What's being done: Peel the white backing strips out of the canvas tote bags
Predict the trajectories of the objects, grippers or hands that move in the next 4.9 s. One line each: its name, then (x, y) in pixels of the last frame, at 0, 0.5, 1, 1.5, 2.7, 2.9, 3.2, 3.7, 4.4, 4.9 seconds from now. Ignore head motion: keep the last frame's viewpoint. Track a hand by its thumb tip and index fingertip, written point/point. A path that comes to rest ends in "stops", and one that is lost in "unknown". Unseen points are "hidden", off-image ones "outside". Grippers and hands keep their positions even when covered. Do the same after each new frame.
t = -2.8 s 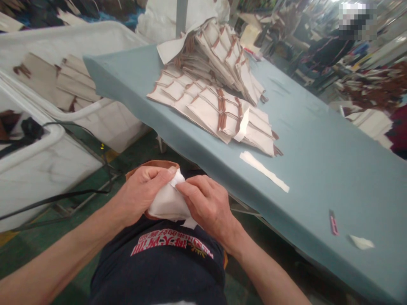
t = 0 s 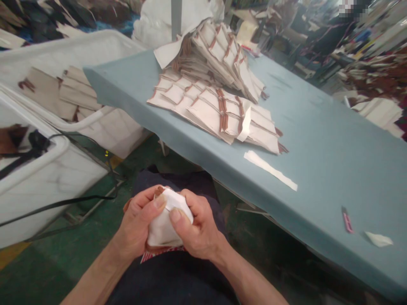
canvas tote bag with brown trim: (163, 229) (164, 208) (170, 209) (167, 208) (181, 223) (182, 230) (181, 235) (183, 233) (167, 208) (183, 228)
white backing strip: (177, 205) (178, 221) (173, 217) hidden (200, 223) (199, 238) (195, 250) (187, 240) (171, 246) (171, 245)
left hand: (169, 195)/(168, 206) (166, 218)/(166, 224) (173, 218)/(169, 238) (177, 218)/(162, 249) (183, 199)/(168, 217) (179, 198)/(165, 217) (181, 200)/(172, 221) (187, 199)/(178, 224) (173, 188)/(169, 194) (170, 193)/(169, 200)
right hand: (165, 213)/(179, 221) (173, 228)/(178, 211) (180, 214)/(174, 221) (183, 238)/(180, 240) (202, 197)/(161, 178) (178, 205)/(159, 185) (168, 216)/(157, 196) (162, 218)/(163, 191) (142, 240)/(157, 161) (154, 224)/(200, 206)

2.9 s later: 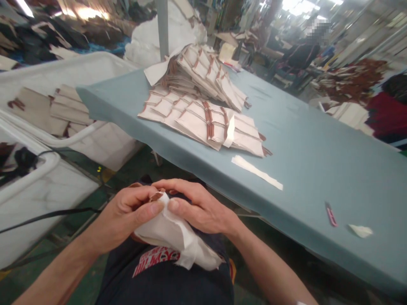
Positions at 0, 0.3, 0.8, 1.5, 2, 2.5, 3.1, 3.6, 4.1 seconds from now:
canvas tote bag with brown trim: (169, 231) (170, 237) (172, 236) (153, 210) (169, 228) (173, 220) (160, 223) (159, 223) (170, 240)
white backing strip: (184, 237) (182, 250) (176, 243) (158, 245) (157, 243) (161, 242) (170, 260) (162, 256) (151, 247)
left hand: (166, 203)/(154, 221) (168, 204)/(161, 225) (174, 203)/(166, 227) (159, 192)/(157, 199) (157, 198)/(157, 205) (150, 209)/(170, 210) (158, 221)/(164, 220) (157, 206)/(151, 228) (155, 198)/(139, 216)
right hand: (162, 207)/(147, 192) (157, 221)/(146, 202) (152, 224)/(153, 198) (128, 236)/(144, 169) (139, 222)/(184, 207) (175, 182)/(180, 212) (157, 228)/(194, 226) (149, 226)/(178, 230) (153, 214)/(169, 226)

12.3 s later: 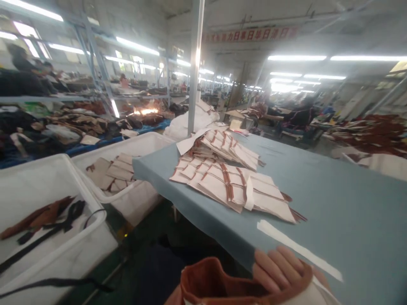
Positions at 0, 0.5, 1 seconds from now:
canvas tote bag with brown trim: (238, 290) (225, 296) (216, 301)

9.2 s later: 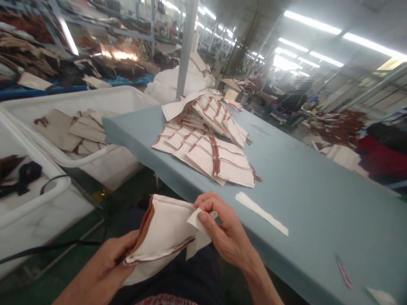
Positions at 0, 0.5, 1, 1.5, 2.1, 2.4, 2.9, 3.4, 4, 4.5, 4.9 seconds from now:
canvas tote bag with brown trim: (167, 233) (196, 235) (192, 247) (183, 251) (176, 242) (174, 244) (180, 244) (181, 250) (175, 252) stops
white backing strip: (198, 225) (196, 253) (201, 269) (183, 275) (176, 281) (170, 280) (177, 270) (208, 247) (191, 246) (183, 242) (185, 234)
left hand: (143, 253)/(147, 244) (160, 246)/(172, 218) (173, 242)/(177, 243) (176, 249)/(180, 258) (166, 249)/(171, 254) (174, 242)/(169, 259) (180, 244)/(179, 256) (174, 235)/(177, 244) (171, 240)/(172, 252) (168, 243)/(173, 251) (169, 241)/(176, 249)
right hand: (197, 212)/(197, 222) (201, 241)/(198, 251) (204, 253)/(199, 260) (192, 266)/(192, 276) (189, 277)/(181, 279) (183, 273)/(174, 275) (185, 266)/(179, 270) (208, 231)/(204, 228) (192, 233)/(190, 237) (185, 240)/(180, 246) (178, 246)/(180, 250)

